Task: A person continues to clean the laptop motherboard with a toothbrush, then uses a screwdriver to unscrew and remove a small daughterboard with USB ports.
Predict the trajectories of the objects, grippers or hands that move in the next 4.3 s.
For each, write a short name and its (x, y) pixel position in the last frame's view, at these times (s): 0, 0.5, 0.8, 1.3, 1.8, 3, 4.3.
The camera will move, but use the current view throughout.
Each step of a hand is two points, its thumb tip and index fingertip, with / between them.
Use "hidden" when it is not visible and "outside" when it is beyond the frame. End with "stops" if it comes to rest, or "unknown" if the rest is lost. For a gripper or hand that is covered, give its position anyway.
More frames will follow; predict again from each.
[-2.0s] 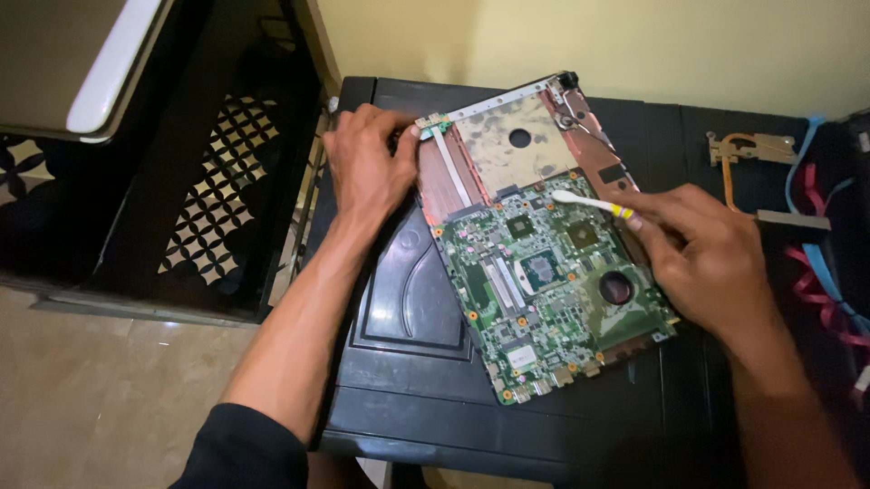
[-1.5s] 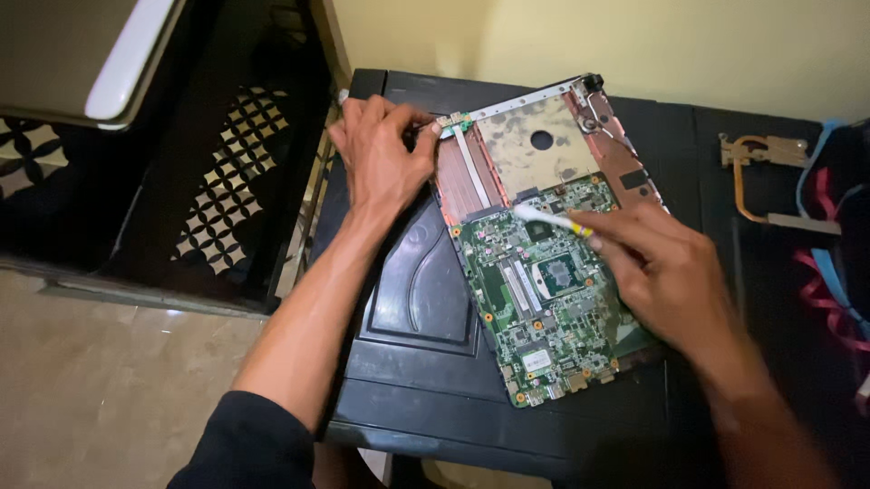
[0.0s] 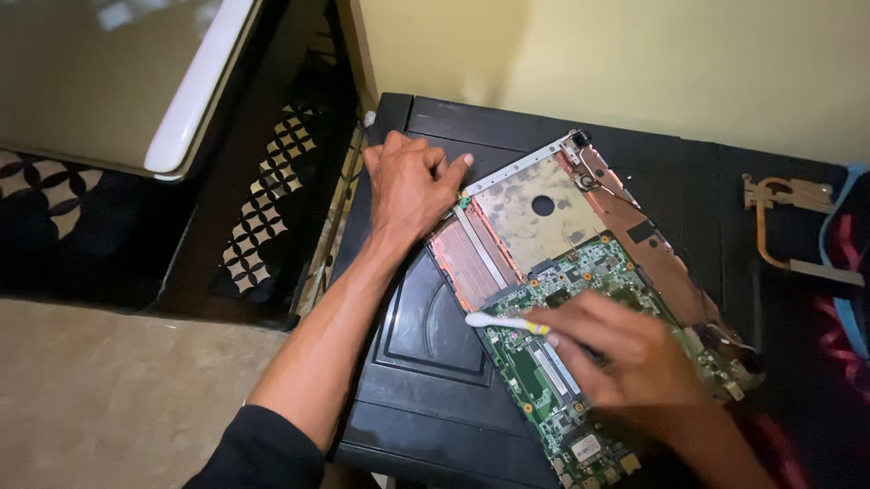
white toothbrush with yellow and purple grip: (536, 327) (559, 315) (586, 301) (612, 284) (549, 324) (605, 276) (581, 237)
right hand: (555, 343)/(527, 317) (569, 330)/(553, 310) (591, 312)/(577, 297) (625, 297)/(610, 275) (564, 331)/(540, 311) (619, 285)/(602, 267) (591, 252)/(572, 229)

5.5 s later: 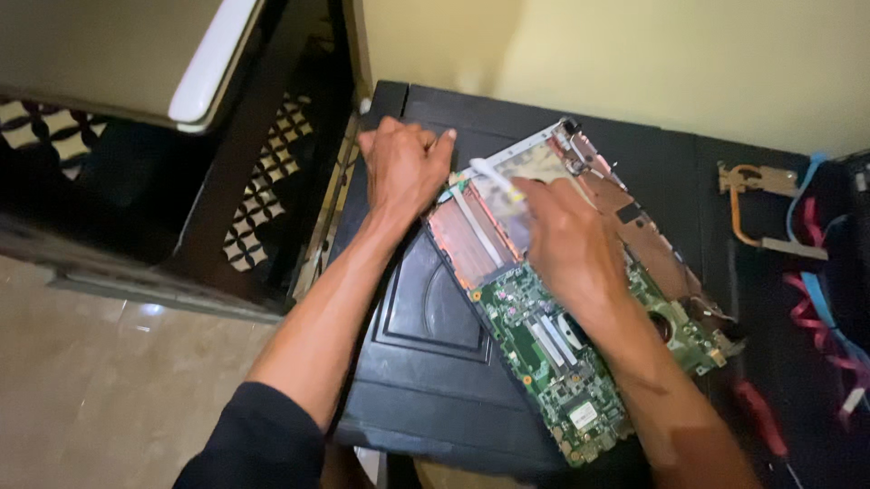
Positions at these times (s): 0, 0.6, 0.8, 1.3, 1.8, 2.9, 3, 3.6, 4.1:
white toothbrush with yellow and purple grip: (515, 194) (582, 225) (619, 245) (628, 299) (615, 320) (578, 284) (580, 287) (570, 278) (560, 288)
right hand: (530, 216)/(511, 195) (600, 228)/(588, 209) (639, 249)/(624, 236) (651, 295)/(632, 289) (650, 303)/(632, 301) (605, 267)/(598, 259) (610, 270)/(601, 264) (591, 284)/(580, 267) (586, 297)/(564, 281)

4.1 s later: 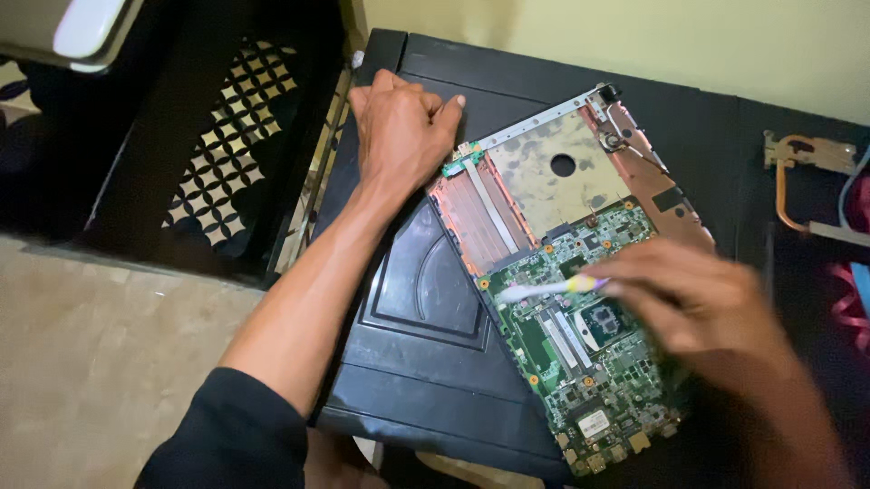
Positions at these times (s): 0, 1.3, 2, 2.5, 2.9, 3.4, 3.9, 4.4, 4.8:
white toothbrush with yellow and purple grip: (578, 284) (628, 245) (643, 235) (680, 233) (726, 244) (751, 248) (748, 247) (749, 229) (734, 248)
right hand: (608, 297)/(584, 276) (652, 252)/(637, 234) (674, 249)/(658, 226) (710, 245)/(696, 226) (767, 239)/(746, 235) (800, 237)/(767, 238) (800, 232)/(768, 233) (806, 224)/(772, 215) (783, 227)/(748, 226)

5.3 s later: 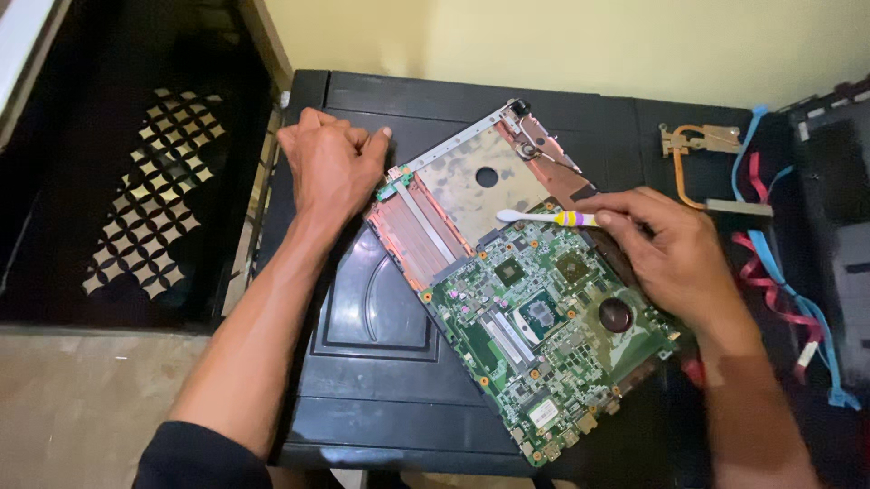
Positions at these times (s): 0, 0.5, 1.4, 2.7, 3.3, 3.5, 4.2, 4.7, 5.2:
white toothbrush with yellow and purple grip: (567, 219) (522, 186) (452, 188) (686, 113) (611, 176) (601, 179) (712, 457) (752, 463) (754, 400)
laptop chassis with green motherboard: (526, 269) (526, 269) (526, 269) (545, 259) (518, 277) (521, 273) (520, 260) stops
left hand: (386, 134)/(370, 167) (388, 132)/(372, 159) (368, 102)/(364, 166) (418, 139)/(379, 162) (435, 162)/(430, 160) (441, 159)/(435, 155) (393, 123)/(387, 141) (405, 119)/(391, 145) (428, 96)/(416, 114)
right hand: (603, 216)/(581, 208) (569, 201)/(550, 183) (499, 214)/(483, 185) (733, 182)/(720, 153) (659, 224)/(649, 199) (632, 222)/(631, 200) outside/(711, 467) outside/(764, 483) (724, 443)/(730, 417)

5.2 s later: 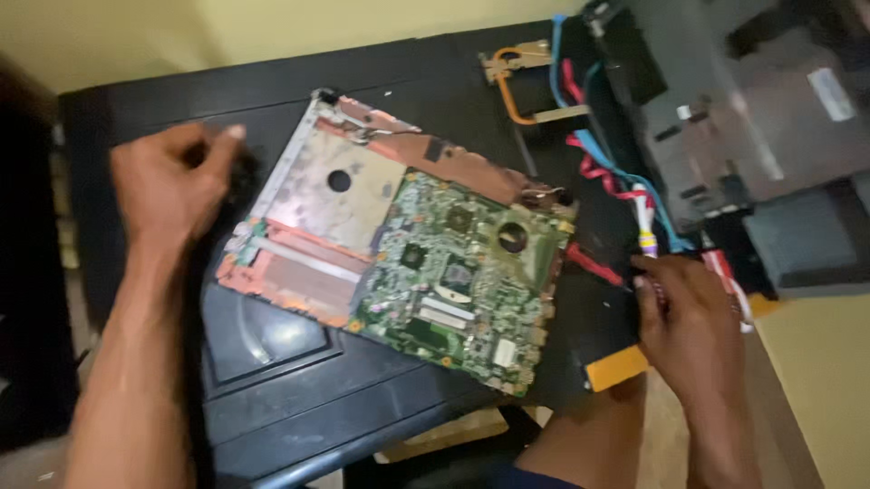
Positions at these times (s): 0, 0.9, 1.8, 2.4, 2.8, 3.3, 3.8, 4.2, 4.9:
white toothbrush with yellow and purple grip: (647, 240) hidden hidden (633, 186) stops
red-handled screwdriver: (597, 268) (374, 110) (161, 201) (171, 211) (172, 214) (170, 218) (187, 227) (153, 236) (138, 261)
left hand: (235, 129)/(234, 153) (275, 193)/(281, 178) (272, 230)/(271, 221) stops
right hand: (644, 282)/(638, 260) (445, 121)/(415, 54) (248, 175)/(226, 135) (250, 180)/(224, 141) (250, 185)/(222, 144) (252, 188)/(221, 149) (251, 203)/(232, 174) (243, 200)/(196, 186) (216, 223)/(179, 218)

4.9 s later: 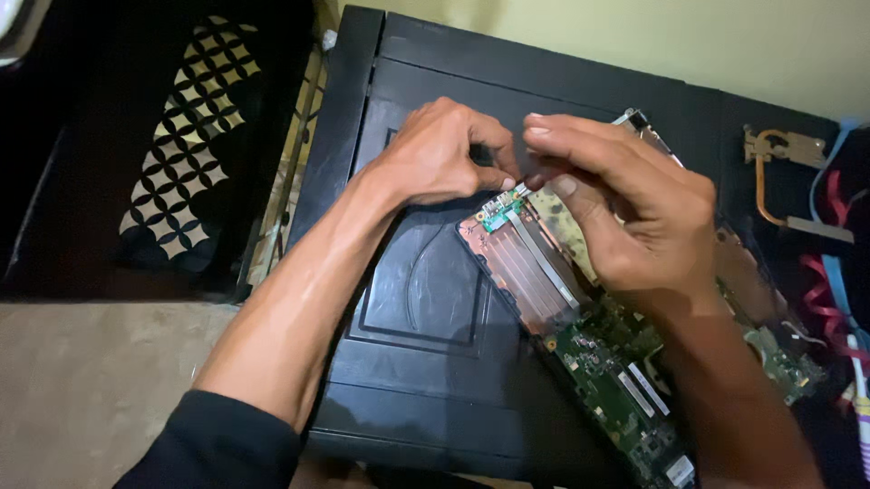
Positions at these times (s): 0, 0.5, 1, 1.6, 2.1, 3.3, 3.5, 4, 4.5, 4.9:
red-handled screwdriver: (542, 177) (565, 158) (579, 155) (583, 164) (575, 156) (544, 187) (544, 186) (601, 149) (592, 153) (579, 167)
left hand: (503, 180)/(516, 176) (507, 183)/(514, 176) (565, 186)/(562, 166) (568, 192)/(572, 160) (555, 177)/(586, 154) (484, 202)/(506, 187) (478, 195)/(504, 186) (510, 186)/(506, 180) (454, 182)/(428, 174) (391, 160)/(428, 153)
right hand: (553, 168)/(536, 141) (594, 162)/(589, 109) (591, 171)/(604, 108) (569, 164)/(601, 128) (595, 160)/(602, 111) (533, 190)/(560, 139) (535, 188)/(563, 136) (605, 143)/(663, 93) (596, 147)/(642, 94) (581, 163)/(622, 108)

